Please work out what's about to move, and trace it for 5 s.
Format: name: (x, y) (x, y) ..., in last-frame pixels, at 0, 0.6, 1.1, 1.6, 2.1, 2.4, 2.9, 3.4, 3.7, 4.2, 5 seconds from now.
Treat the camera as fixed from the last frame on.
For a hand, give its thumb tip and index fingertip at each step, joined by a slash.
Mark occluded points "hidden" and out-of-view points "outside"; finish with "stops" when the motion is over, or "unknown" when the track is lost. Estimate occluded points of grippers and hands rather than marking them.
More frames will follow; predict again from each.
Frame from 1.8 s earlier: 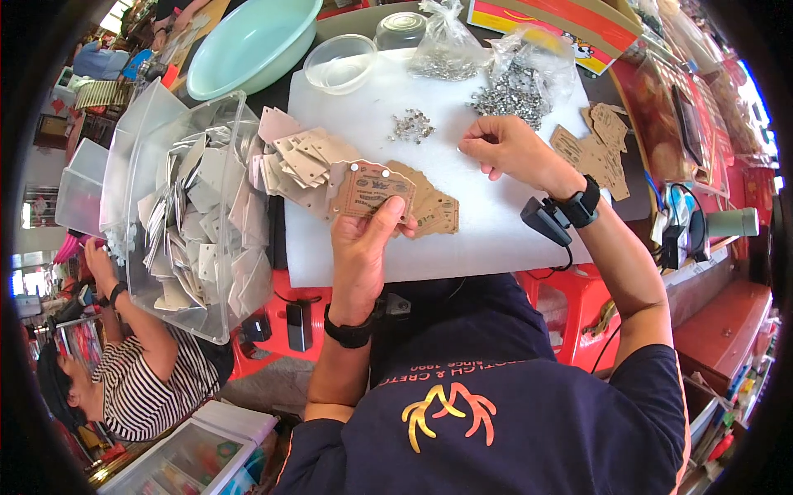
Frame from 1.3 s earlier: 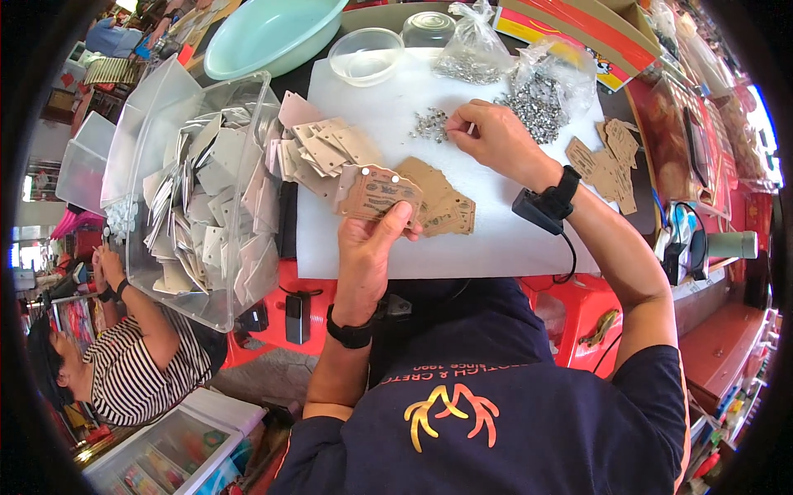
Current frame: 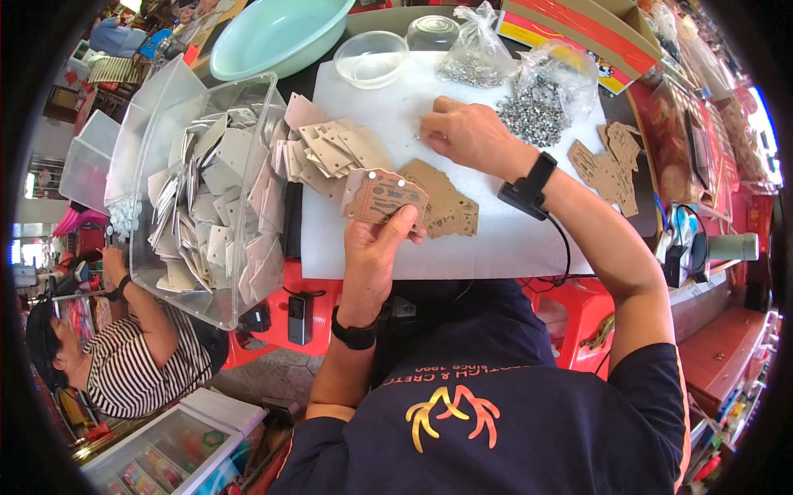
brown printed tag with white backing and rivets: (385, 198) (387, 198) (389, 195) (404, 180) (441, 165) (446, 164) (454, 160) (456, 156) (461, 160) (465, 161) (458, 162)
left hand: (409, 210)/(407, 189) (407, 209)/(408, 193) (410, 207)/(413, 191) (425, 192)/(428, 183) (467, 176)/(473, 154) (470, 177)/(476, 154) (477, 174)/(484, 157) (480, 173)/(486, 162) (485, 177)/(492, 167) (491, 181)/(493, 170) (485, 179)/(484, 159)
right hand: (432, 135)/(438, 133) (436, 143)/(444, 138) (476, 165)/(480, 162) (473, 159)/(478, 159) (501, 157)/(501, 158) (503, 163)/(505, 154) (511, 158)/(501, 161) (511, 165)/(492, 169) (511, 177)/(496, 183) (516, 178)/(502, 185) (519, 169)/(499, 181)

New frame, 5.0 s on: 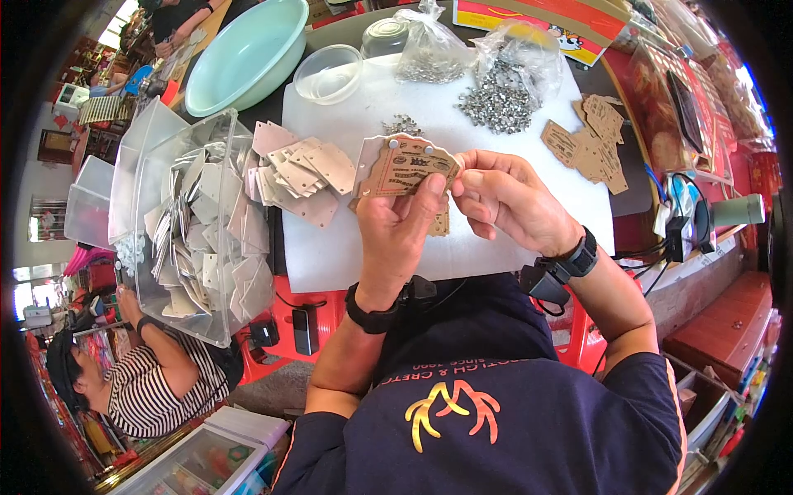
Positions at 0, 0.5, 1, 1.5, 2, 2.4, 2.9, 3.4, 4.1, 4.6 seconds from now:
brown printed tag with white backing and rivets: (408, 167) (402, 191) (369, 225) (358, 223) (382, 218) (384, 216) (374, 209) (375, 182) (387, 174) (395, 180)
left hand: (438, 180)/(436, 158) (428, 196)/(428, 180) (393, 234)/(387, 217) (381, 233)/(374, 210) (409, 232)/(403, 211) (408, 229)/(404, 212) (400, 223)/(398, 206) (404, 188)/(409, 181) (418, 176)/(414, 160) (428, 176)/(420, 154)
right hand: (471, 164)/(453, 179) (450, 195)/(448, 194) (438, 200)/(431, 200) (469, 146)/(474, 147) (420, 141)/(415, 136) (411, 142)/(412, 137) (467, 157)/(470, 151) (453, 168)/(451, 175) (455, 170)/(446, 171) (445, 182)/(446, 174)

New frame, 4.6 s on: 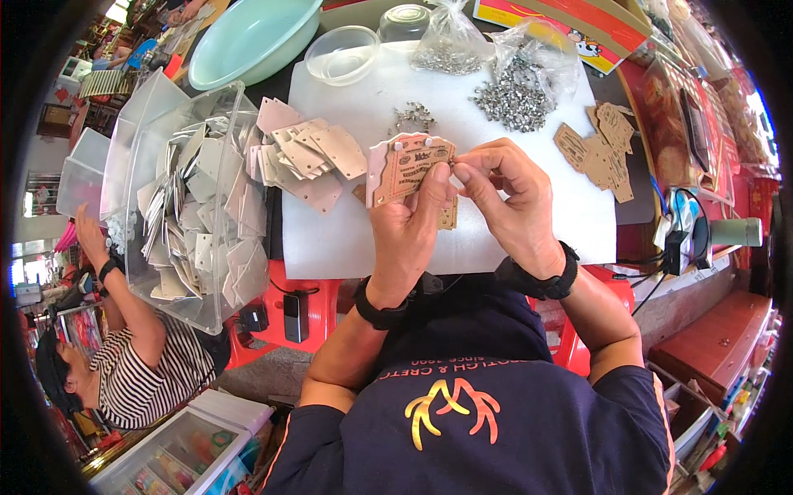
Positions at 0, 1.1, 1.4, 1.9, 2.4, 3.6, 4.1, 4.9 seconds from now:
brown printed tag with white backing and rivets: (409, 168) (414, 169) (413, 168) (416, 173) (412, 177) (436, 187) (646, 162) (633, 187)
left hand: (444, 167)/(437, 144) (447, 172)/(438, 146) (445, 174)/(436, 150) (451, 177)/(436, 149) (441, 178)/(430, 154) (461, 195)/(460, 177) (479, 212)/(477, 188) (479, 221)/(478, 205)
right hand: (460, 175)/(462, 166) (470, 168)/(466, 170) (470, 168)/(466, 170) (467, 178)/(469, 168) (463, 177)/(459, 170) (478, 192)/(469, 196) (666, 181)/(658, 185) (645, 204)/(643, 207)

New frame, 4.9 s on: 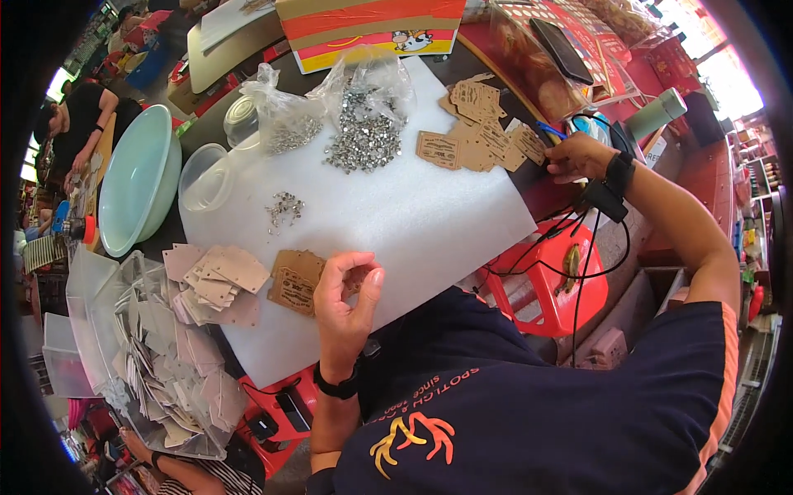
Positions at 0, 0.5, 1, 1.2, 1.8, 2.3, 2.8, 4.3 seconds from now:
brown printed tag with white backing and rivets: (528, 142) (527, 143) (525, 140) (527, 143) outside hidden hidden hidden
brown printed tag: (437, 148) (437, 148) (437, 148) (437, 148) (437, 148) (437, 148) (438, 151) (289, 328)
left hand: (376, 274)/(369, 259) (378, 271)/(370, 255) (375, 278)/(370, 264) (377, 282)/(371, 269) (374, 281)/(371, 270) (366, 286)/(363, 274) (366, 285)/(364, 276) (280, 330)/(287, 320)
right hand: (547, 151)/(547, 154) (545, 153)/(545, 156) (545, 143)/(550, 145) (536, 148)/(543, 137) outside (446, 120)/(447, 113) (445, 144)/(446, 131) (261, 273)/(247, 259)

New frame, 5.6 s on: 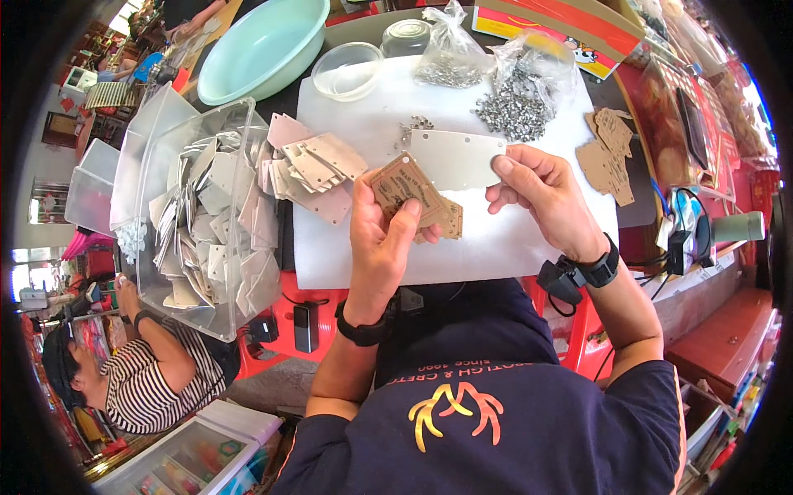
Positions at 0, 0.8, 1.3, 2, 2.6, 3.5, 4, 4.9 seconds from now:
brown printed tag: (408, 192) (429, 196) (440, 200) (443, 204) (475, 224) (465, 194) (469, 196) (464, 203)
white backing card with holes: (457, 160) (494, 158) (510, 160) (501, 161) (490, 216) (445, 175) stops
left hand: (414, 200)/(405, 171) (415, 195)/(424, 173) (435, 201)/(434, 185) (434, 190)/(441, 175) (472, 207)/(475, 201) (440, 192)/(459, 147) (446, 183)/(479, 151) (400, 162)/(471, 149)
right hand: (502, 161)/(482, 166) (534, 197)/(526, 158) (537, 180)/(539, 145) (528, 180)/(523, 171) (503, 208)/(487, 196) (488, 208)/(482, 180) (491, 196)/(495, 182) (485, 197)/(485, 183)

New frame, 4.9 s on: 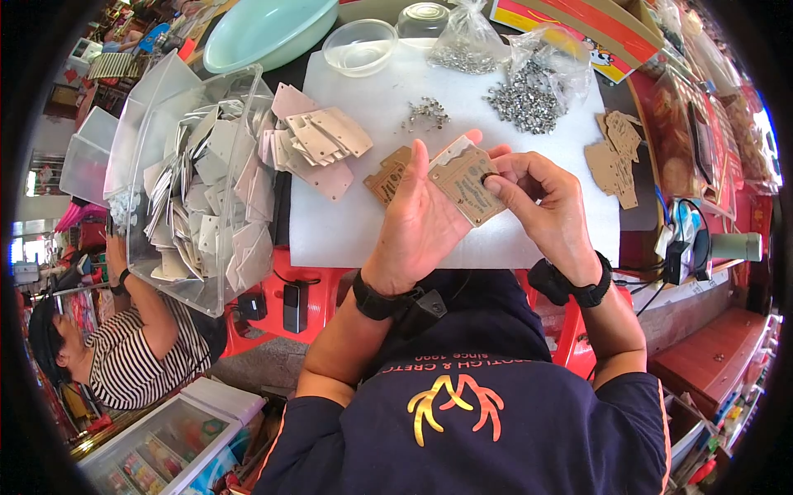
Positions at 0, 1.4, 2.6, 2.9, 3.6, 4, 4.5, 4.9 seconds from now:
brown printed tag: (472, 186) (468, 171) (481, 164) (501, 171) (471, 173) (419, 194) (412, 201) (415, 200)
white backing card with holes: (456, 156) (430, 147) (437, 140) (459, 143) (431, 153) (379, 175) (377, 184) (379, 183)
left hand: (409, 139)/(483, 134) (432, 152)/(458, 112) (444, 155)/(470, 113) (456, 157)/(491, 154) (448, 157)/(466, 149) (391, 176)/(407, 169) (389, 188)/(404, 178) (393, 189)/(405, 177)
right hand: (493, 183)/(494, 169) (501, 178)/(484, 205) (513, 179)/(501, 197) (531, 182)/(521, 201) (502, 183)/(497, 203) (452, 177)/(459, 200) (438, 126)/(437, 121) (435, 131)/(437, 125)

